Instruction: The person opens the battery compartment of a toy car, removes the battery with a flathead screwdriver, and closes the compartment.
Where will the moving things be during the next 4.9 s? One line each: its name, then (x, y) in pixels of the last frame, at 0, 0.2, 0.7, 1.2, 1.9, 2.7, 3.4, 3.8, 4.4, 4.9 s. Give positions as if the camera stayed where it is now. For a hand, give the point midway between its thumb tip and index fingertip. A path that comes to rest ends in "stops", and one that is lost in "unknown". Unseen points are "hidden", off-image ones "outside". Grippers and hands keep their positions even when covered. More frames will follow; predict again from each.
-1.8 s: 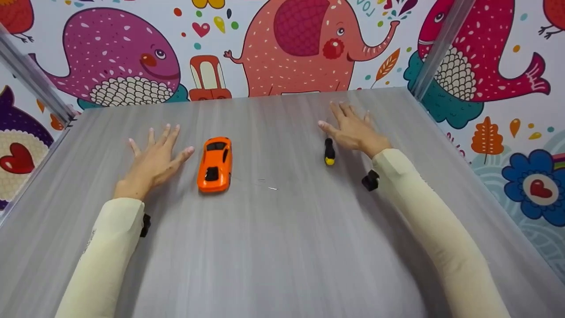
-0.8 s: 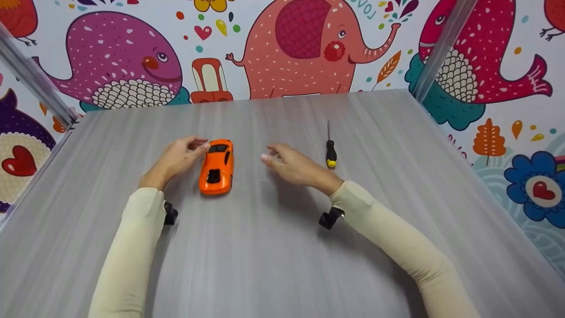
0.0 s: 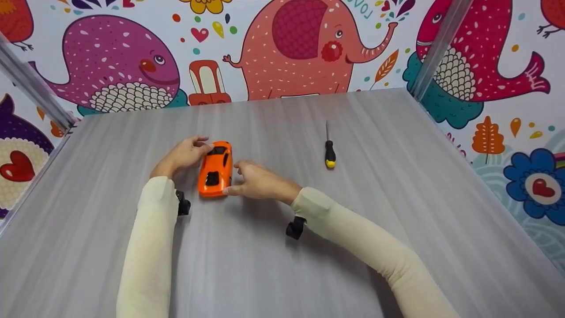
orange toy car: (215, 169) (215, 169) (215, 171) (217, 171) (225, 169) (239, 170) (251, 170) stops
left hand: (211, 146) (213, 147) (214, 151) (209, 154) (206, 159) (210, 166) (234, 170) stops
right hand: (229, 182) (228, 183) (222, 194) (228, 190) (248, 175) (264, 165) (268, 172) (270, 171) (273, 170) (274, 167)

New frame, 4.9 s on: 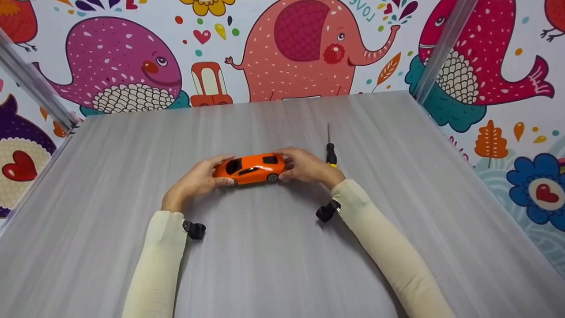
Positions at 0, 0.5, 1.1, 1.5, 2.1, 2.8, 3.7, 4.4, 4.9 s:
orange toy car: (252, 169) (252, 150) (259, 139) (261, 134) (255, 136) (254, 148) (265, 129) (260, 127) (259, 131)
black battery cover: hidden hidden hidden (265, 139) (257, 139) (256, 151) (267, 133) (262, 132) (260, 136)
left hand: (234, 173) (232, 160) (233, 144) (235, 144) (222, 132) (224, 132) (237, 133) (247, 141) (246, 141)
right hand: (275, 169) (274, 146) (285, 127) (292, 119) (287, 126) (276, 150) (282, 136) (275, 138) (272, 143)

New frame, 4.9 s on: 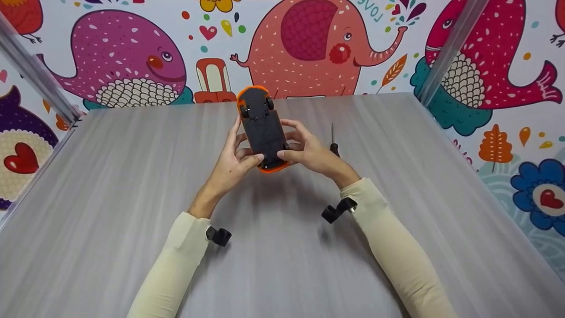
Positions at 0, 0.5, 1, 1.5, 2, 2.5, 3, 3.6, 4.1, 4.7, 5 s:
orange toy car: (264, 129) (261, 131) (263, 135) (265, 136) (268, 139) (272, 141) (275, 144) (275, 146) (272, 144) stops
black battery cover: (265, 134) (262, 136) (264, 140) (265, 141) (267, 142) (271, 144) stops
left hand: (251, 139) (251, 139) (252, 140) (254, 141) (257, 143) (260, 146) (264, 149) (264, 151) (261, 149) stops

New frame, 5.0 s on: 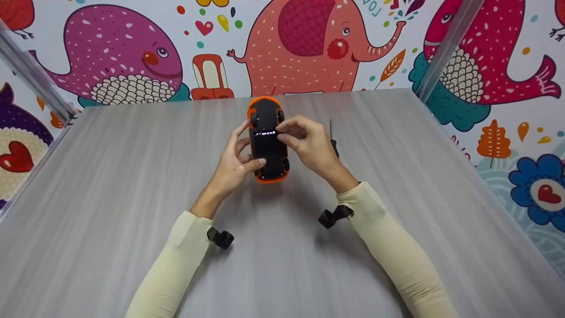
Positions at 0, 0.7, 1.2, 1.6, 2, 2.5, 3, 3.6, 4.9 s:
orange toy car: (268, 140) (266, 138) (265, 137) (266, 137) (266, 138) (265, 140) (266, 146) (268, 160) (264, 169)
black battery cover: (269, 145) (287, 121) (306, 112) (302, 131) (300, 141) (300, 146) stops
blue AA battery: (266, 133) (264, 133) (263, 131) (264, 130) (264, 132) (263, 133) (264, 139) (267, 152) (261, 161)
left hand: (257, 144) (256, 143) (253, 141) (254, 140) (254, 141) (253, 143) (255, 148) (257, 160) (254, 167)
right hand: (277, 137) (299, 113) (316, 104) (310, 123) (307, 133) (309, 140) (310, 140) (313, 136) (333, 142)

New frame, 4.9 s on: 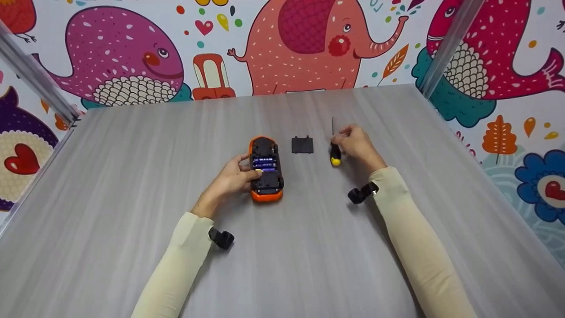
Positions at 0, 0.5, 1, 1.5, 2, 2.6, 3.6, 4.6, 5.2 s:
black and yellow screwdriver: (335, 148) (333, 146) (338, 142) (326, 139) (311, 136) (297, 137) (292, 138) (263, 132) (278, 133)
right hand: (335, 140) (333, 152) (341, 148) (337, 140) (326, 132) (314, 126) (307, 128) (263, 123) (283, 122)

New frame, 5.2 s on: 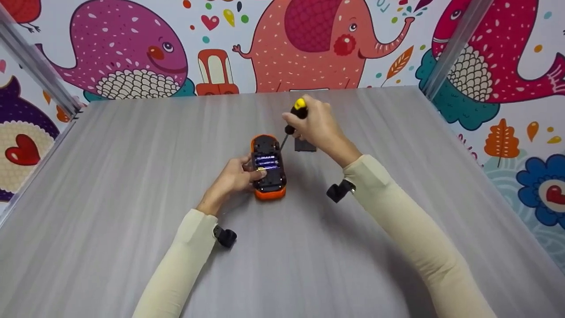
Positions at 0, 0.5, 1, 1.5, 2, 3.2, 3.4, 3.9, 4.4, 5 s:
black and yellow screwdriver: (290, 128) (304, 128) (313, 131) (291, 129) (281, 131) (293, 129) (298, 129) (305, 133) stops
right hand: (287, 120) (305, 119) (318, 123) (290, 121) (276, 121) (290, 121) (299, 122) (308, 128) stops

